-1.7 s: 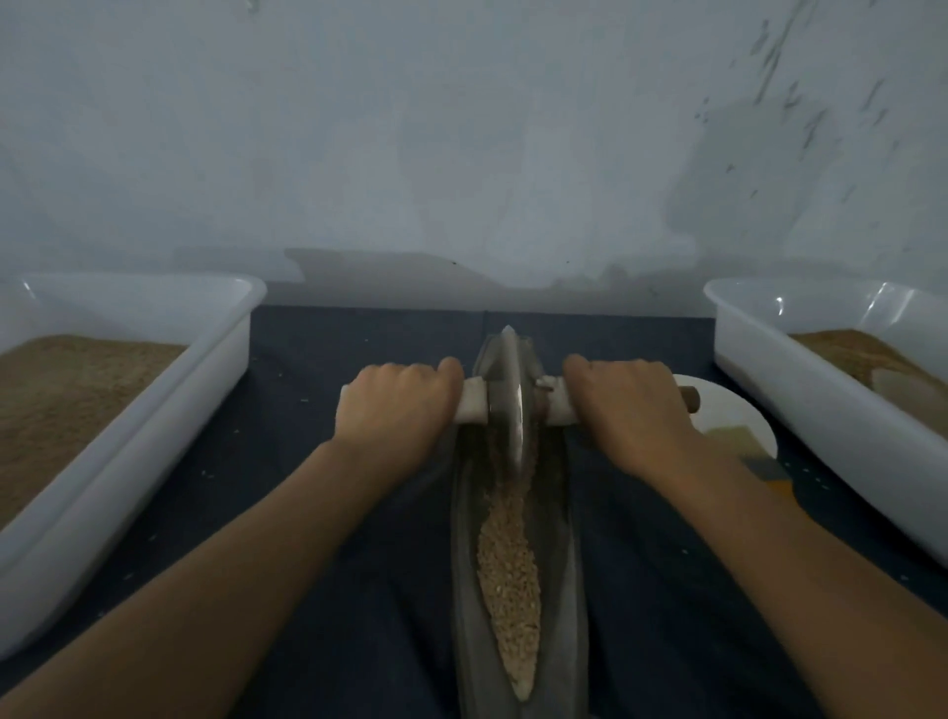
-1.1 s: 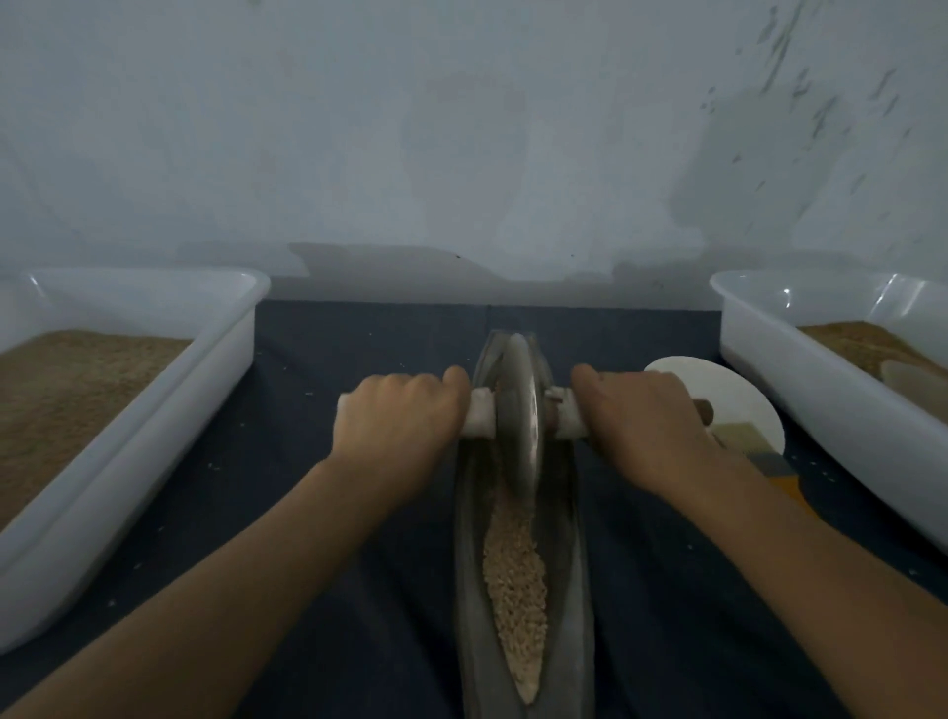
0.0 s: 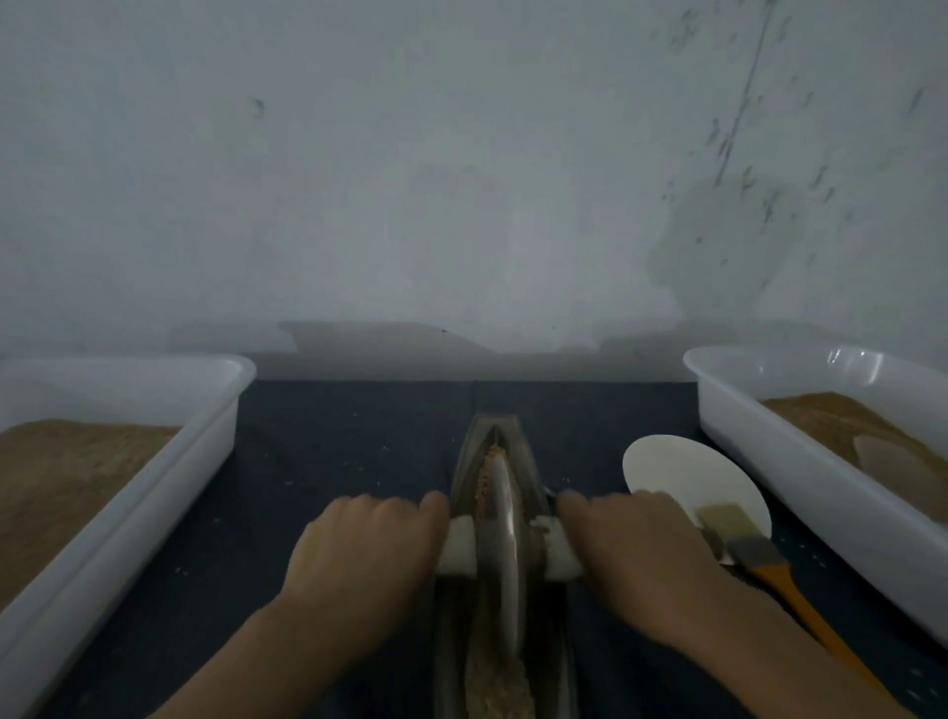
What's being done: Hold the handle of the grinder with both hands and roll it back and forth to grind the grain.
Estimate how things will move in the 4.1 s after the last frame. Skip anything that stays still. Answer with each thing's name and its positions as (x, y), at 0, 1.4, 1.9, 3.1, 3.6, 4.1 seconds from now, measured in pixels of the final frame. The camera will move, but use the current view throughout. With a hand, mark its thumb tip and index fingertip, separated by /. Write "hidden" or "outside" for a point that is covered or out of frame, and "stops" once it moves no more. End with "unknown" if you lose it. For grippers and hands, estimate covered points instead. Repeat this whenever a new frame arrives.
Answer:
metal grinding wheel with wrapped handles: (505, 549) (501, 506) (503, 568) (509, 606) (506, 562) (500, 501)
left hand: (425, 558)/(426, 530) (429, 516)/(427, 496) (417, 583)/(417, 553) (419, 609)/(418, 577) (433, 564)/(429, 541) (436, 510)/(435, 488)
right hand: (578, 542)/(568, 523) (566, 498)/(559, 480) (577, 550)/(562, 520) (580, 607)/(574, 571) (573, 561)/(564, 519) (565, 504)/(563, 479)

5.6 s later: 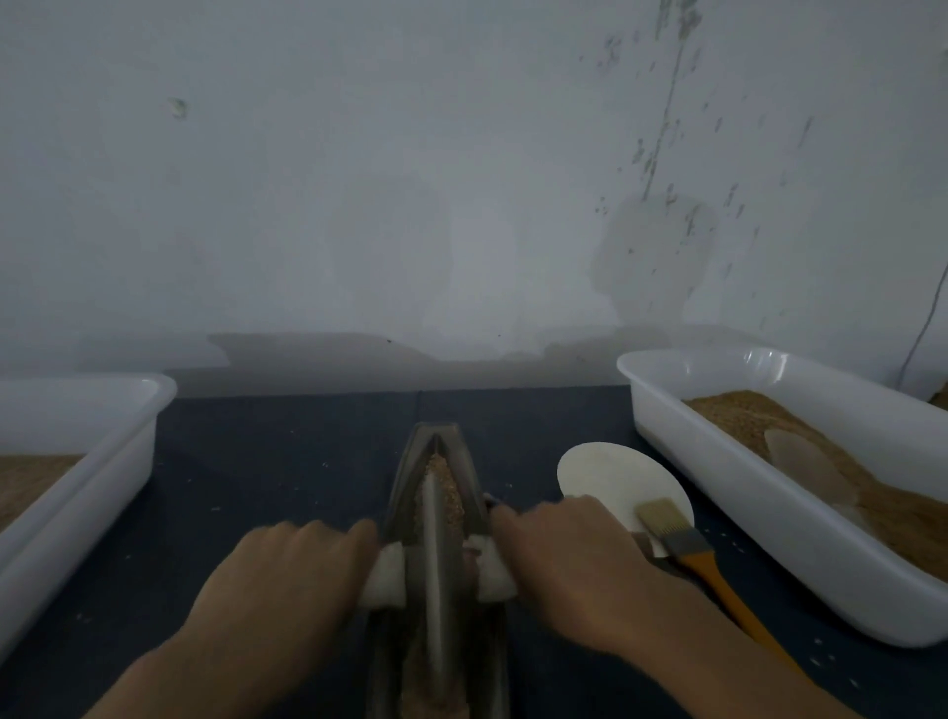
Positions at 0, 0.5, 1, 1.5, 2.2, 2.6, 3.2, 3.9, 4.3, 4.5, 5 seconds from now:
metal grinding wheel with wrapped handles: (436, 574) (446, 510) (433, 537) (438, 607) (443, 579) (443, 563) (442, 551) (450, 568) (442, 517) (450, 541) (443, 515)
left hand: (366, 581)/(363, 555) (363, 527)/(367, 499) (361, 555)/(356, 537) (356, 630)/(353, 580) (344, 616)/(347, 572) (362, 579)/(355, 552) (358, 565)/(358, 538) (355, 575)/(352, 552) (358, 522)/(356, 510) (362, 546)/(357, 529) (345, 529)/(347, 518)
right hand: (513, 564)/(502, 531) (504, 508)/(503, 484) (507, 511)/(490, 485) (534, 576)/(512, 542) (537, 600)/(521, 552) (507, 562)/(508, 528) (512, 543)/(503, 514) (519, 568)/(521, 545) (512, 510)/(510, 492) (511, 538)/(521, 515) (513, 510)/(512, 489)

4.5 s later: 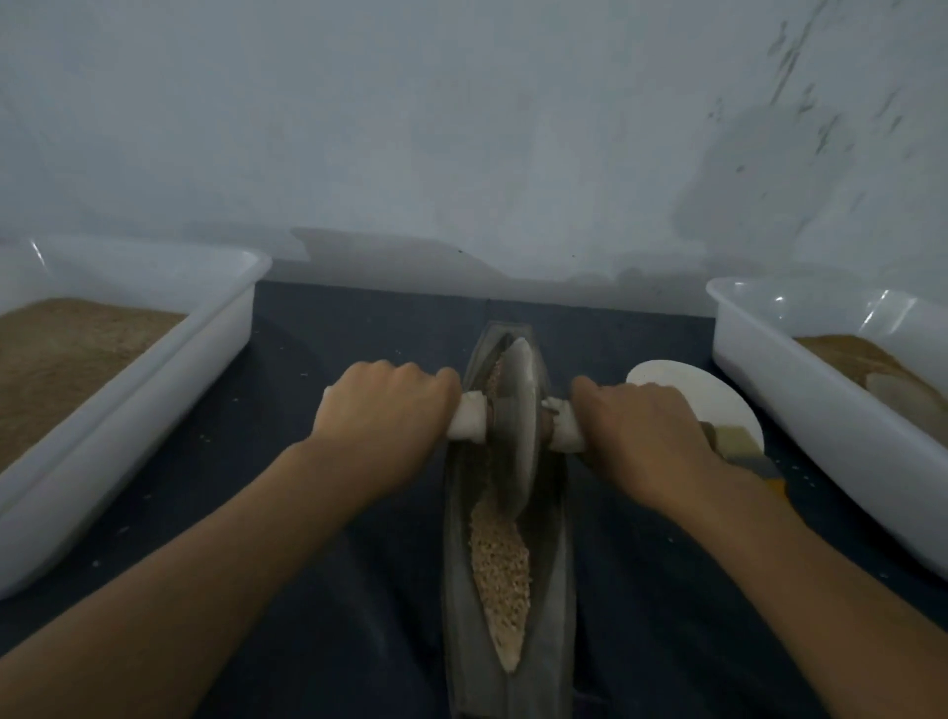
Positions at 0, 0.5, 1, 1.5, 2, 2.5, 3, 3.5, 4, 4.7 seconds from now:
metal grinding wheel with wrapped handles: (517, 422) (511, 400) (516, 459) (518, 486) (516, 409) (506, 407) (511, 468) (509, 476) (512, 427) (507, 456)
left hand: (434, 415)/(433, 396) (419, 401)/(424, 387) (380, 518)/(406, 458) (423, 508)/(432, 456) (439, 410)/(442, 384) (428, 422)/(430, 399) (417, 490)/(433, 438) (390, 522)/(422, 464) (433, 423)/(434, 403) (432, 457)/(435, 429)
right hand: (575, 432)/(590, 408) (578, 409)/(582, 385) (599, 492)/(595, 449) (586, 495)/(591, 464) (574, 419)/(580, 394) (577, 401)/(570, 384) (589, 470)/(581, 445) (598, 482)/(591, 459) (571, 437)/(582, 412) (582, 479)/(578, 442)

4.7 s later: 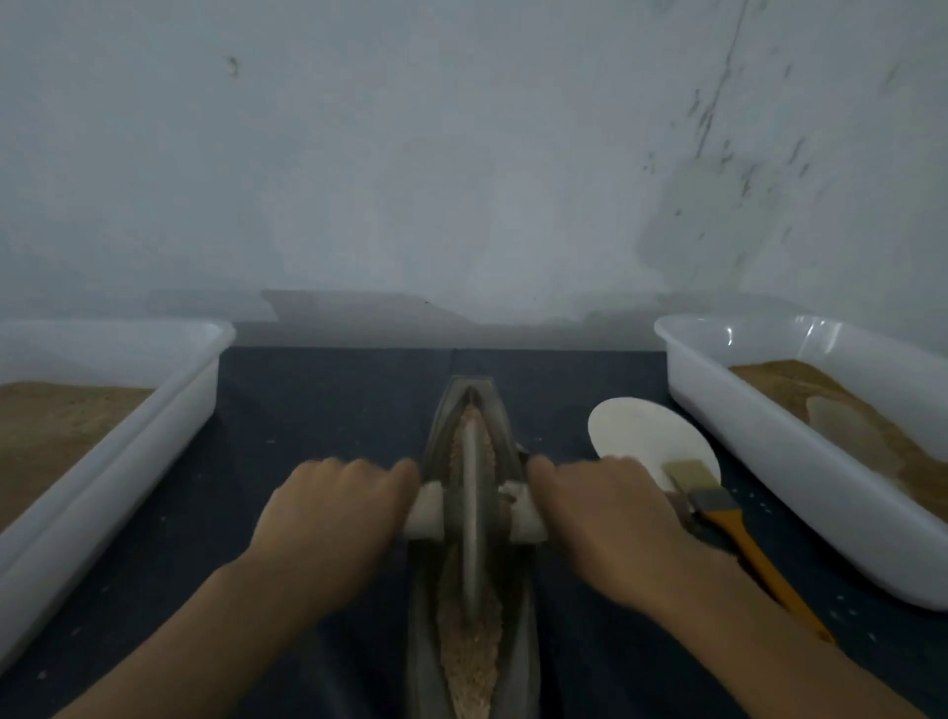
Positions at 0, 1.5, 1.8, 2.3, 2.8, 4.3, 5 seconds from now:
metal grinding wheel with wrapped handles: (472, 513) (473, 519) (470, 474) (472, 464) (478, 549) (472, 464) (478, 485)
left hand: (400, 521)/(399, 493) (362, 570)/(380, 522) (398, 483)/(393, 467) (391, 471)/(391, 458) (347, 590)/(371, 545) (391, 470)/(391, 457) (383, 487)/(383, 476)
right hand: (548, 529)/(540, 493) (550, 518)/(540, 490) (533, 472)/(532, 452) (544, 462)/(541, 445) (555, 568)/(563, 535) (536, 462)/(539, 443) (535, 483)/(547, 463)

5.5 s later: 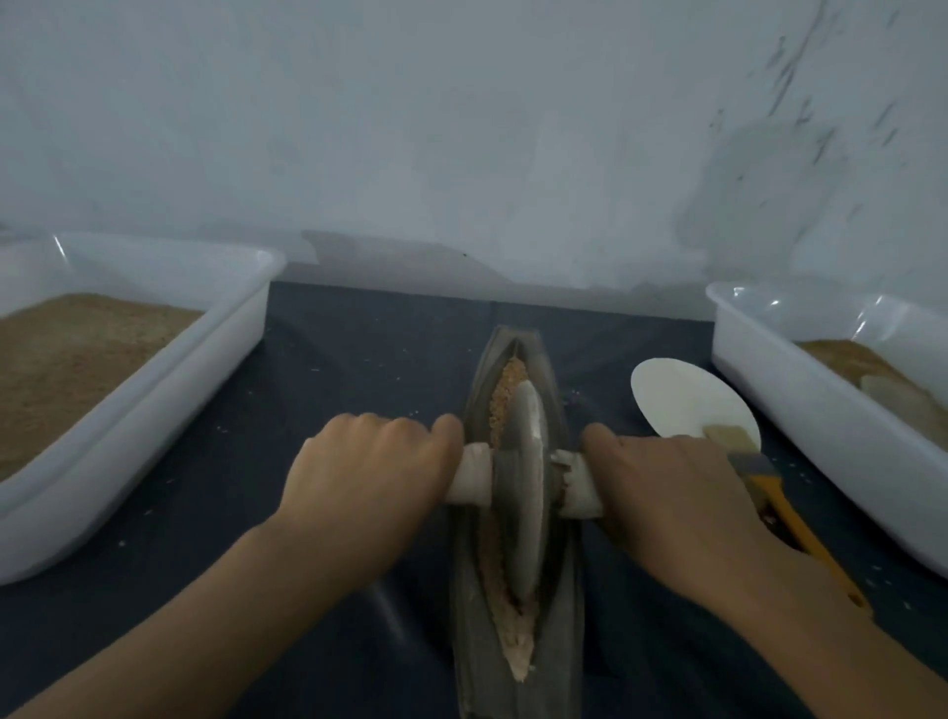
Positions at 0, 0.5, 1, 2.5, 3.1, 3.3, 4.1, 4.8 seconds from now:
metal grinding wheel with wrapped handles: (524, 482) (520, 470) (518, 410) (521, 474) (523, 457) (531, 491) (521, 458) (523, 461)
left hand: (382, 523)/(412, 474) (427, 478)/(439, 442) (448, 413)/(449, 393) (426, 488)/(437, 454) (436, 463)/(446, 430) (382, 522)/(418, 471) (424, 453)/(431, 434) (408, 468)/(422, 446)
right hand: (620, 530)/(617, 480) (597, 479)/(592, 456) (574, 418)/(577, 395) (607, 508)/(602, 476) (602, 483)/(602, 456) (629, 540)/(620, 494) (610, 504)/(607, 460) (590, 468)/(602, 445)

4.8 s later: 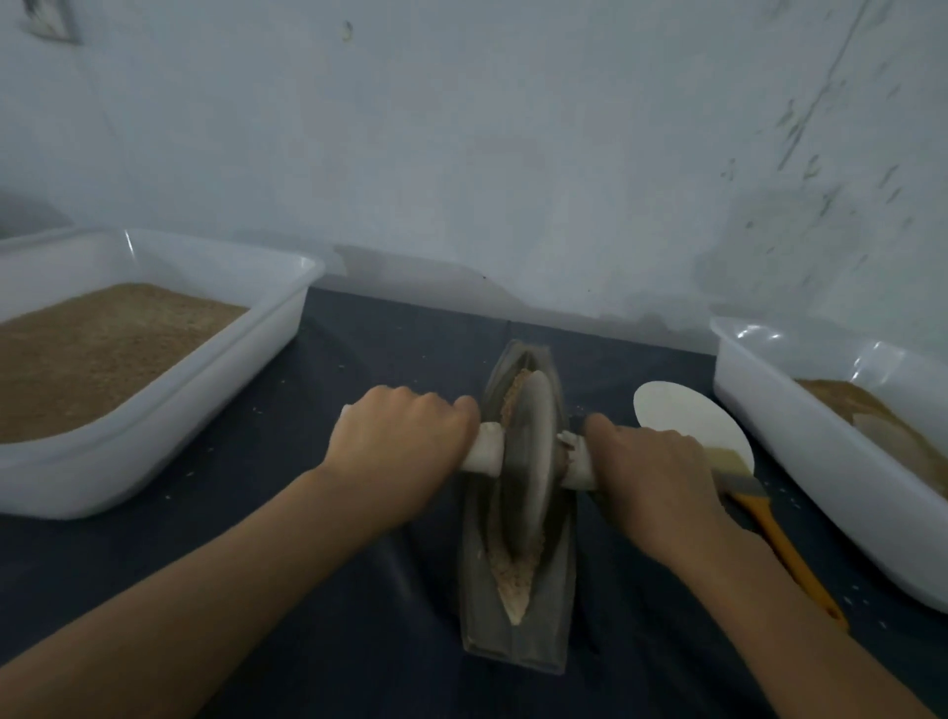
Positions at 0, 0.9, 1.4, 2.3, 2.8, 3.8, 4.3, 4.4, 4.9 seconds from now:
metal grinding wheel with wrapped handles: (529, 457) (532, 404) (530, 455) (529, 406) (529, 447) (522, 414) (531, 410) (529, 397) (516, 468)
left hand: (424, 455)/(440, 432) (452, 400)/(456, 384) (425, 461)/(441, 434) (456, 400)/(458, 387) (431, 439)/(443, 421) (455, 403)/(453, 394) (457, 400)/(463, 386) (462, 387)/(465, 375) (406, 488)/(427, 451)
right hand: (590, 471)/(602, 447) (600, 421)/(598, 405) (612, 487)/(612, 462) (583, 414)/(590, 401) (593, 464)/(606, 446) (581, 425)/(591, 408) (580, 427)/(595, 410) (581, 410)/(592, 394) (617, 500)/(610, 470)

